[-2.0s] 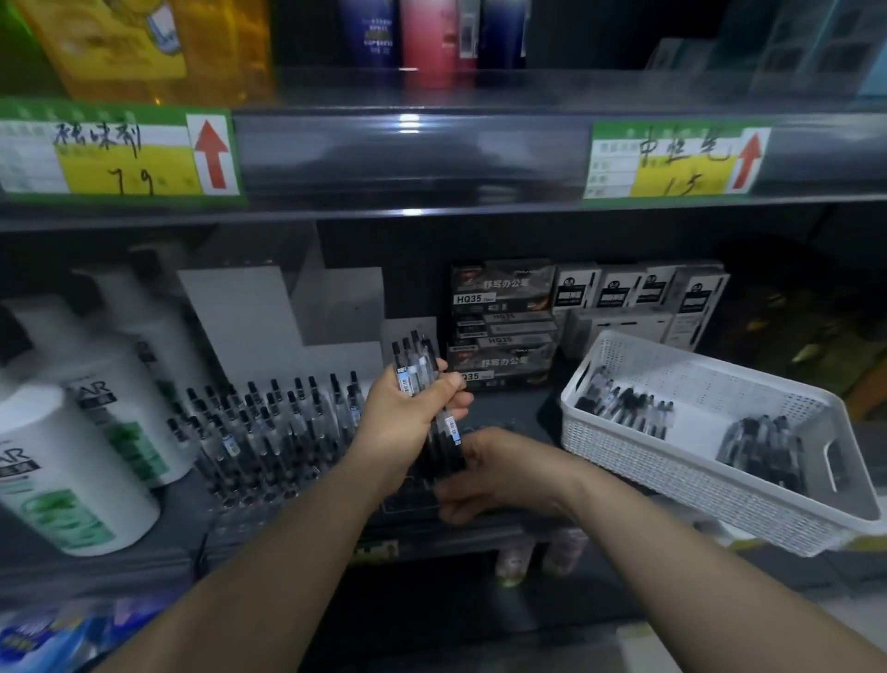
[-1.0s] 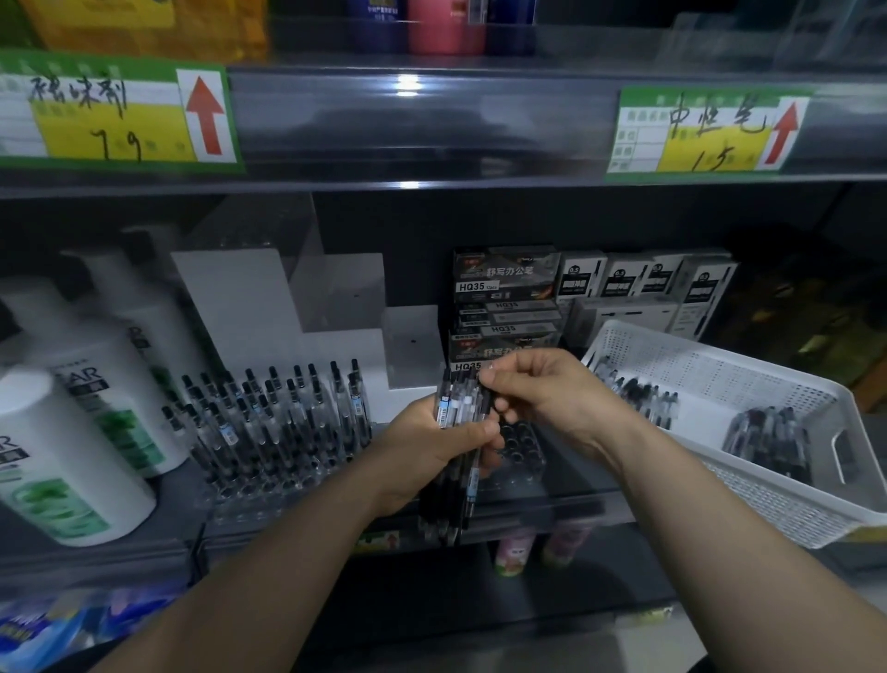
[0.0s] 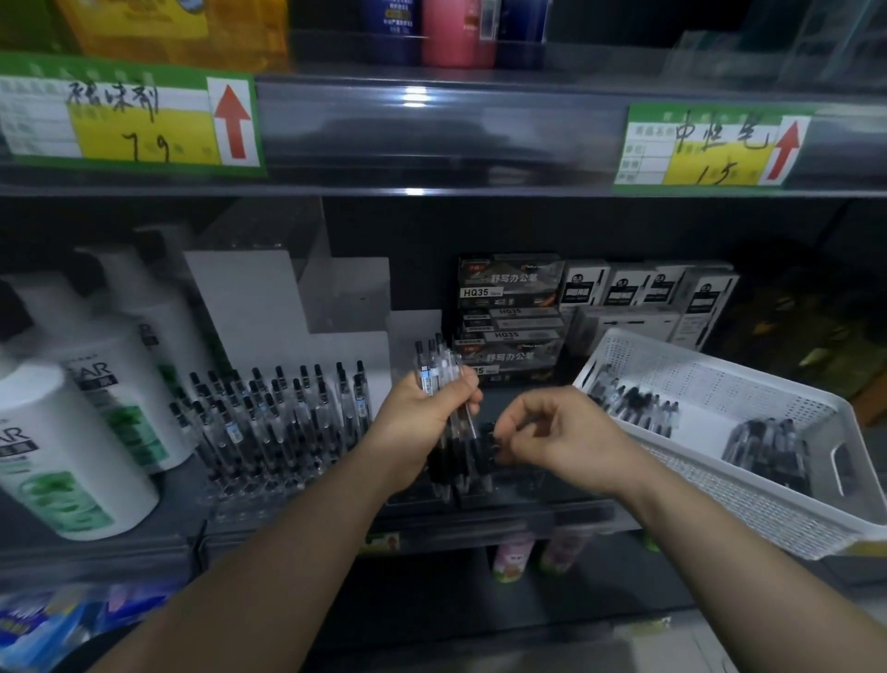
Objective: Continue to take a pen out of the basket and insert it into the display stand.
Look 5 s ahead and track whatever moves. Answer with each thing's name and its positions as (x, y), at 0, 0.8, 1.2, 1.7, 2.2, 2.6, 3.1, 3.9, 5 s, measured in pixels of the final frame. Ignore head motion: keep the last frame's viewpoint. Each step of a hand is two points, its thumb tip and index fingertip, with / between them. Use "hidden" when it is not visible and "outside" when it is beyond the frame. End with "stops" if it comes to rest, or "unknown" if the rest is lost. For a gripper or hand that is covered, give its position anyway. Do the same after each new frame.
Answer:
bunch of black gel pens: (446, 416) (471, 446) (471, 452) (446, 452) (449, 421) (474, 451) (475, 454) (476, 470) (457, 422)
black gel pen: hidden hidden (488, 441) (522, 349) (470, 411) hidden hidden hidden hidden
black gel pen: hidden hidden hidden hidden hidden hidden hidden (484, 453) (477, 418)
left hand: (476, 373)/(476, 382) (511, 428)/(521, 418) (512, 433)/(518, 428) (483, 419)/(488, 425) (486, 382)/(476, 400) (525, 440)/(528, 434) (526, 447)/(529, 442) (522, 452)/(533, 450) (488, 381)/(491, 393)
right hand: (501, 442)/(499, 437) (493, 396)/(507, 408) (497, 379)/(494, 389) (564, 342)/(573, 329) (496, 437)/(494, 430) (483, 392)/(477, 409) (495, 407)/(477, 403) (495, 390)/(488, 403) (509, 452)/(506, 441)

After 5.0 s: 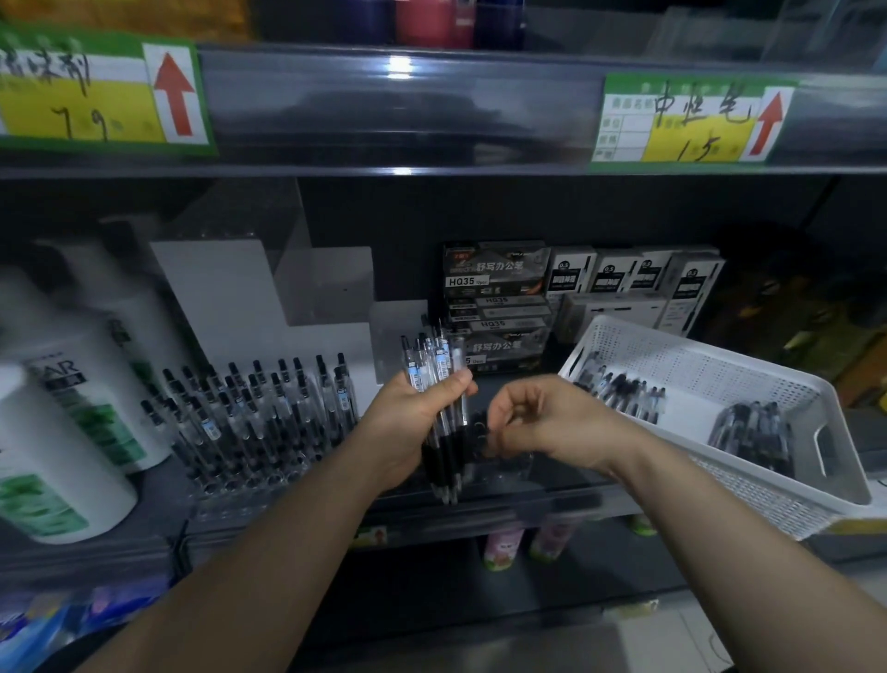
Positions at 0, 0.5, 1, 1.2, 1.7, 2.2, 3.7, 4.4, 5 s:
bunch of black gel pens: (439, 413) (469, 449) (465, 443) (453, 431) (452, 425) (454, 446) (477, 445) (476, 444) (472, 456)
left hand: (471, 372)/(474, 384) (507, 428)/(515, 415) (503, 420)/(511, 406) (488, 404)/(497, 396) (490, 405)/(501, 385) (494, 433)/(495, 418) (495, 428)/(514, 420) (487, 437)/(507, 424) (509, 441)/(522, 428)
right hand: (493, 442)/(490, 432) (470, 392)/(463, 397) (482, 373)/(470, 367) (490, 367)/(483, 343) (473, 420)/(462, 331) (466, 395)/(469, 376) (474, 379)/(463, 375) (467, 386)/(460, 375) (467, 385)/(466, 405)

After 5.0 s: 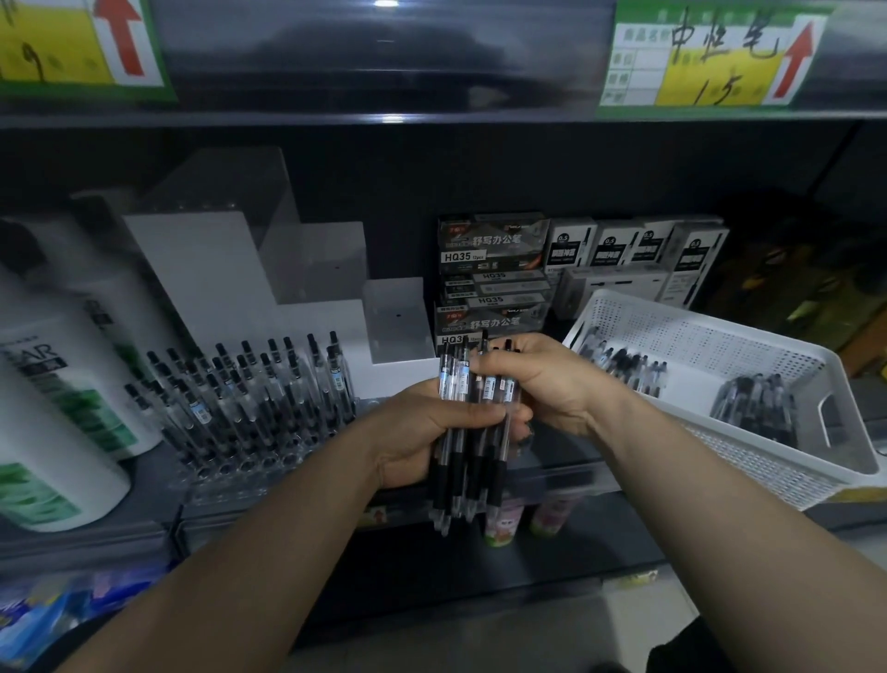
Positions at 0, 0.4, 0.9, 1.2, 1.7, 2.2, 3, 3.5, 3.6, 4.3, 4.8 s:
bunch of black gel pens: (471, 433) (469, 439) (465, 444) (446, 425) (430, 383) (464, 412) (464, 413) (459, 411) (460, 409) (467, 417) (463, 411)
black gel pen: hidden (474, 406) (493, 358) (504, 307) (467, 368) hidden hidden hidden hidden hidden hidden
left hand: (509, 417)/(522, 404) (507, 427)/(520, 414) (510, 440)/(522, 428) (490, 411)/(490, 398) (464, 351)/(468, 352) (504, 398)/(508, 387) (502, 390)/(511, 388) (490, 384)/(503, 374) (491, 388)/(502, 375) (489, 384)/(516, 379) (491, 385)/(507, 377)
right hand: (464, 361)/(464, 382) (471, 343)/(466, 350) (517, 299)/(514, 294) (558, 288)/(561, 276) (493, 425)/(490, 398) (473, 346)/(464, 344) (465, 351)/(459, 356) (473, 356)/(475, 356) (473, 357)/(470, 354) (468, 352)/(467, 356) (465, 355)/(467, 357)

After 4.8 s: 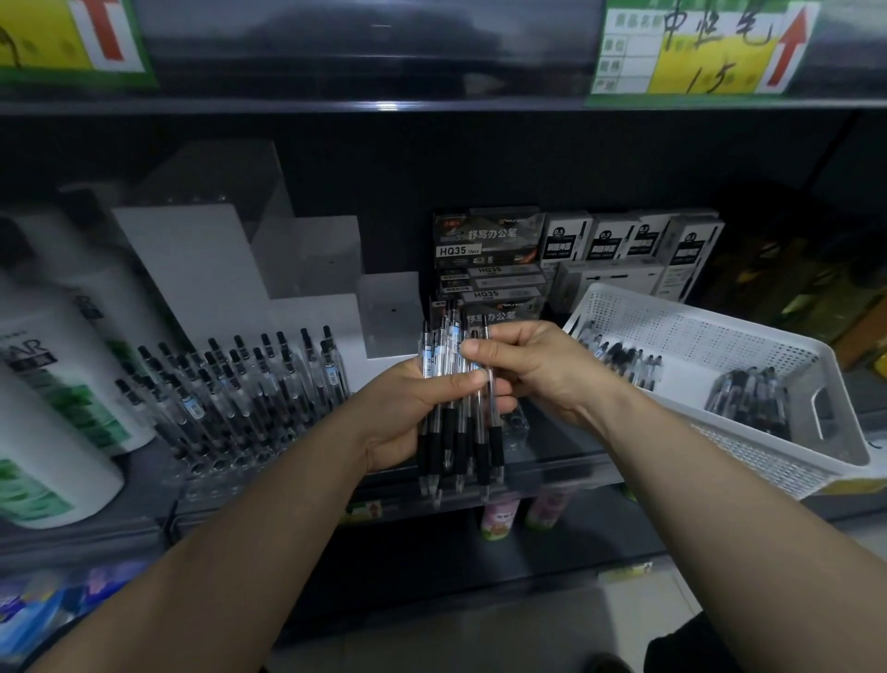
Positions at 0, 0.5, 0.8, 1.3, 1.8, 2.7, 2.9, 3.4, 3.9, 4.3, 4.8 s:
bunch of black gel pens: (457, 405) (458, 409) (462, 411) (458, 411) (409, 413) (78, 404) (90, 409) (98, 411) (130, 435) (164, 438) (153, 431)
black gel pen: hidden hidden hidden (495, 403) (458, 408) (279, 385) (278, 399) (282, 405) hidden hidden hidden
black gel pen: hidden hidden hidden hidden hidden hidden hidden hidden hidden (217, 415) (295, 384)
left hand: (486, 379)/(501, 371) (476, 378)/(512, 391) (477, 385)/(517, 394) (482, 391)/(499, 382) (451, 394)/(457, 383) (103, 366)/(93, 362) (117, 370)/(114, 364) (122, 378)/(125, 375) (165, 403)/(171, 393) (209, 415)/(210, 397) (172, 393)/(177, 376)
right hand: (459, 349)/(462, 351) (459, 345)/(456, 360) (464, 345)/(462, 364) (464, 351)/(457, 367) (436, 338)/(435, 378) (292, 379)/(295, 385) (278, 388)/(289, 392) (267, 395)/(283, 409) (271, 384)/(278, 386) (211, 376)/(217, 383) (302, 342)/(302, 355)

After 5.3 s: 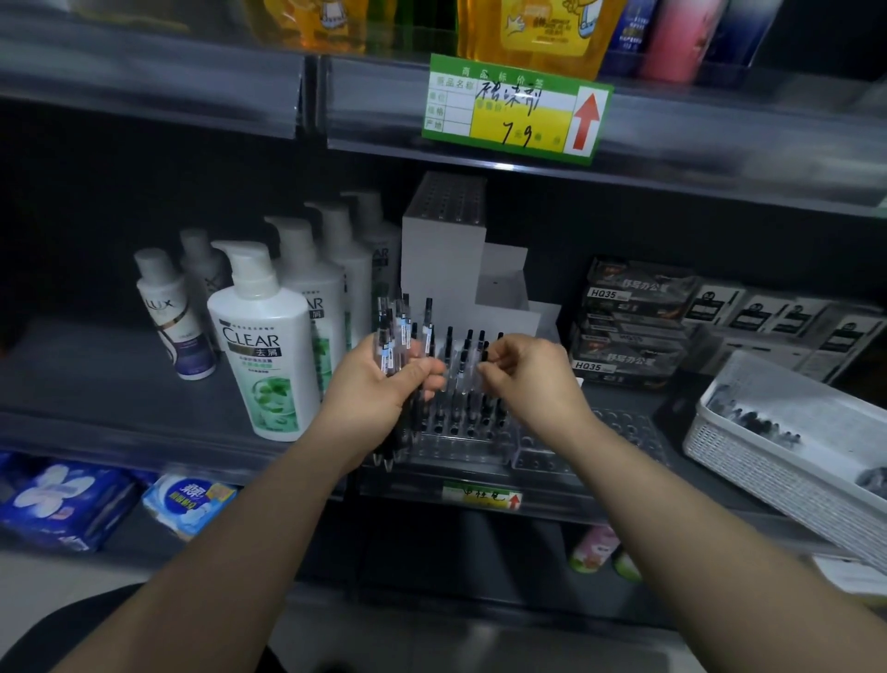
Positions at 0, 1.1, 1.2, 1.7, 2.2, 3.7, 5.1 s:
bunch of black gel pens: (396, 377) (402, 386) (402, 386) (403, 394) (431, 413) (406, 399) (308, 393)
black gel pen: hidden (518, 367) (514, 372) (500, 396) hidden hidden hidden
black gel pen: hidden hidden hidden hidden (470, 386) (512, 393) hidden
left hand: (428, 362)/(421, 353) (426, 362)/(399, 338) (425, 359)/(400, 335) (439, 377)/(435, 375) (473, 401)/(459, 393) (435, 364)/(435, 369) (339, 352)/(355, 358)
right hand: (484, 360)/(488, 365) (536, 333)/(535, 341) (527, 341)/(527, 349) (500, 367)/(507, 376) (478, 359)/(480, 366) (515, 366)/(523, 387) (466, 332)/(444, 333)

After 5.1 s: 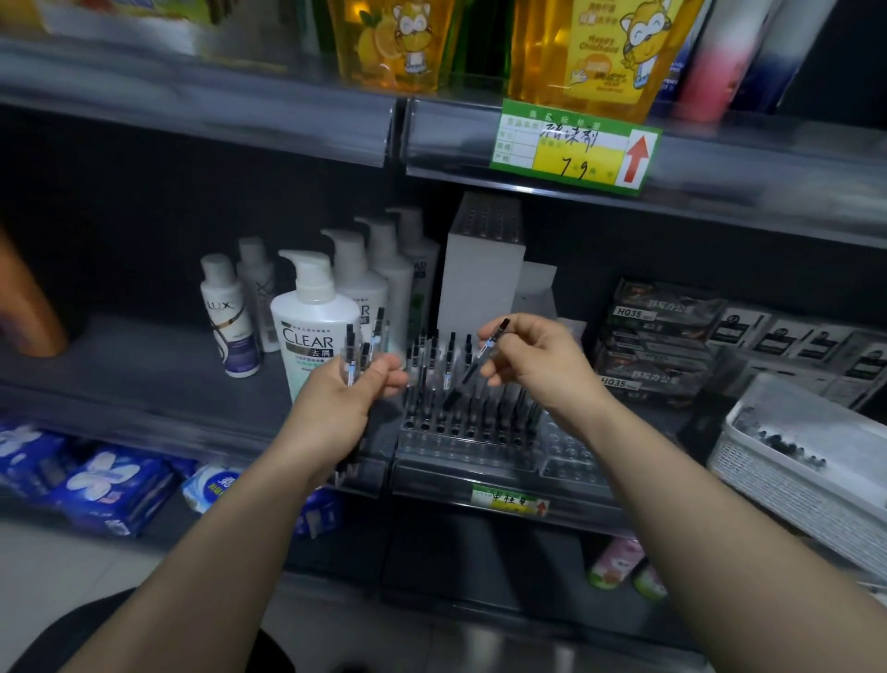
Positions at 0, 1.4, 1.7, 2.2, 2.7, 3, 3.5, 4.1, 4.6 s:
bunch of black gel pens: (355, 393) (343, 407) (366, 426) (345, 408) (353, 406) (352, 403) (369, 426) (358, 405) (367, 410)
black gel pen: (475, 364) (411, 388) hidden hidden hidden hidden hidden hidden hidden
black gel pen: hidden hidden (395, 390) (458, 358) (437, 378) (427, 391) hidden hidden hidden
black gel pen: hidden hidden hidden hidden hidden hidden (397, 425) (468, 372) (449, 388)
left hand: (385, 356)/(397, 363) (370, 374)/(379, 372) (402, 394)/(412, 391) (375, 372)/(392, 381) (374, 373)/(391, 383) (379, 369)/(385, 369) (412, 394)/(419, 400) (387, 372)/(397, 396) (385, 380)/(402, 382)
right hand: (502, 342)/(481, 342) (412, 373)/(414, 362) (411, 344)/(405, 343) (478, 323)/(473, 333) (440, 362)/(440, 377) (428, 376)/(427, 368) (439, 368)/(433, 367) (485, 337)/(483, 343) (450, 365)/(451, 371)

